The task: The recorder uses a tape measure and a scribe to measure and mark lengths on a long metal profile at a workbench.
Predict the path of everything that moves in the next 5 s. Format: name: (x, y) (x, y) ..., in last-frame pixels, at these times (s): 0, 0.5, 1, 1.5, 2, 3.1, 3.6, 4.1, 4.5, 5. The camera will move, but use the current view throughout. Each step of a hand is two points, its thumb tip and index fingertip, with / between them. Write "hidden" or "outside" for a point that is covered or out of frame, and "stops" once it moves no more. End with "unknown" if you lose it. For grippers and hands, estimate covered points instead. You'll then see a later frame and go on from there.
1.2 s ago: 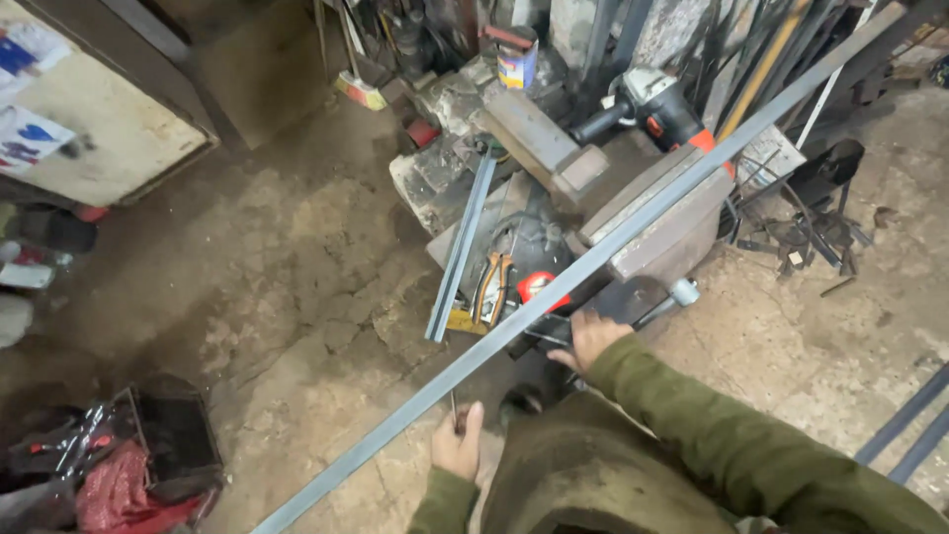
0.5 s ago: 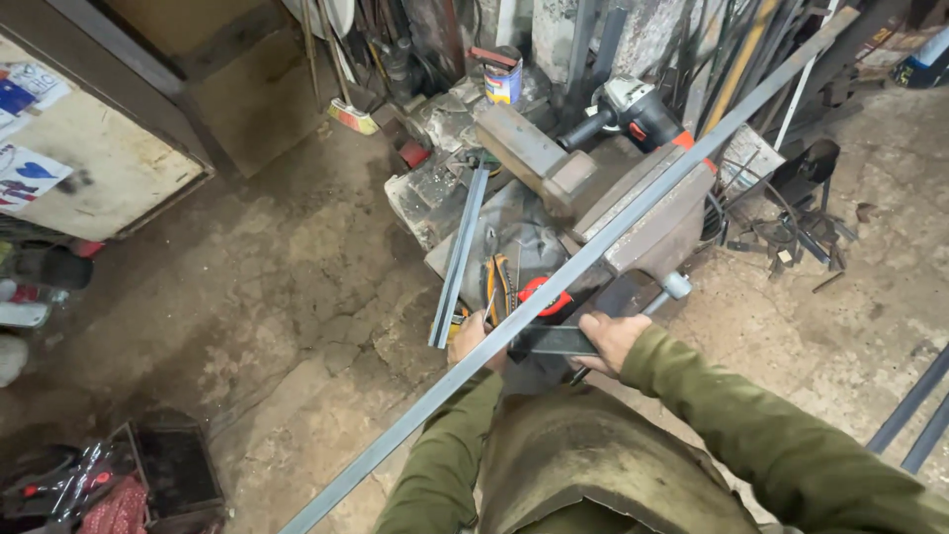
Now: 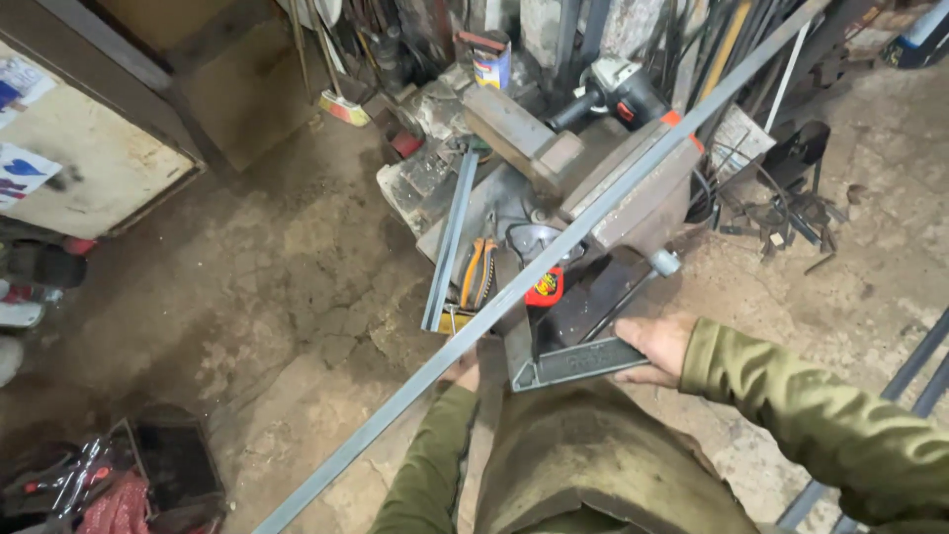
metal try square: (525, 363) (525, 423) (689, 452) (912, 404) outside (859, 47) (832, 41) (845, 17) (842, 5) (840, 5)
thin metal scribe: (454, 326) (480, 369) (546, 414) hidden hidden (891, 89) (852, 78) (824, 77) (871, 60) (890, 141)
left hand: (469, 337)/(473, 334) (480, 374)/(494, 394) (555, 420)/(549, 426) outside/(933, 389) outside (922, 94)/(899, 49) (879, 85)/(879, 30) (872, 77)/(862, 28) (870, 66)/(865, 13) (876, 70)/(873, 10)
right hand: (623, 382)/(615, 346) (650, 465)/(646, 417) (903, 517)/(804, 461) (887, 435)/(899, 417) (880, 349)/(890, 298) (889, 98)/(859, 115) (868, 84)/(844, 103) (889, 76)/(868, 65) (913, 44)/(905, 44) (883, 91)/(870, 114)

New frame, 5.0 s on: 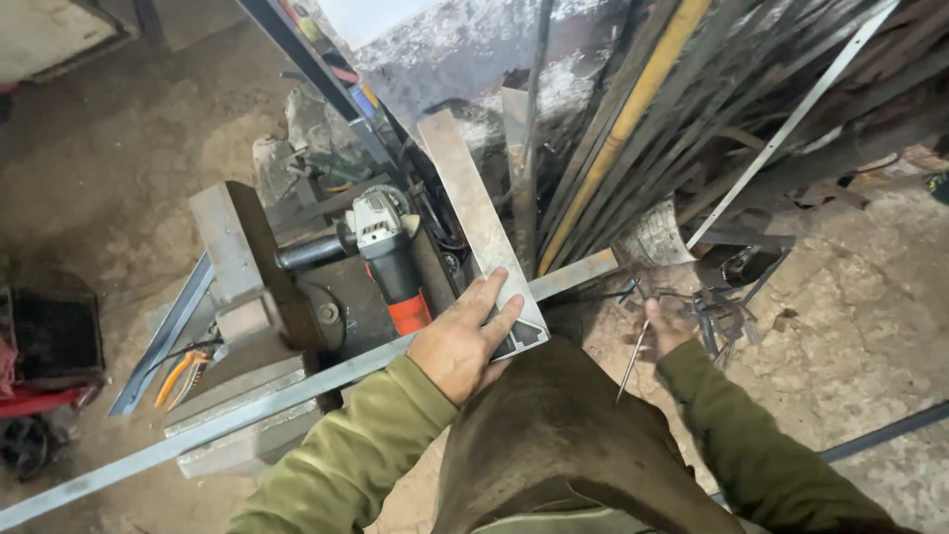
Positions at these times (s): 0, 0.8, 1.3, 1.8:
right hand: (649, 301)/(638, 313) (631, 316)/(639, 355) (617, 326)/(631, 372) (614, 330)/(626, 370)

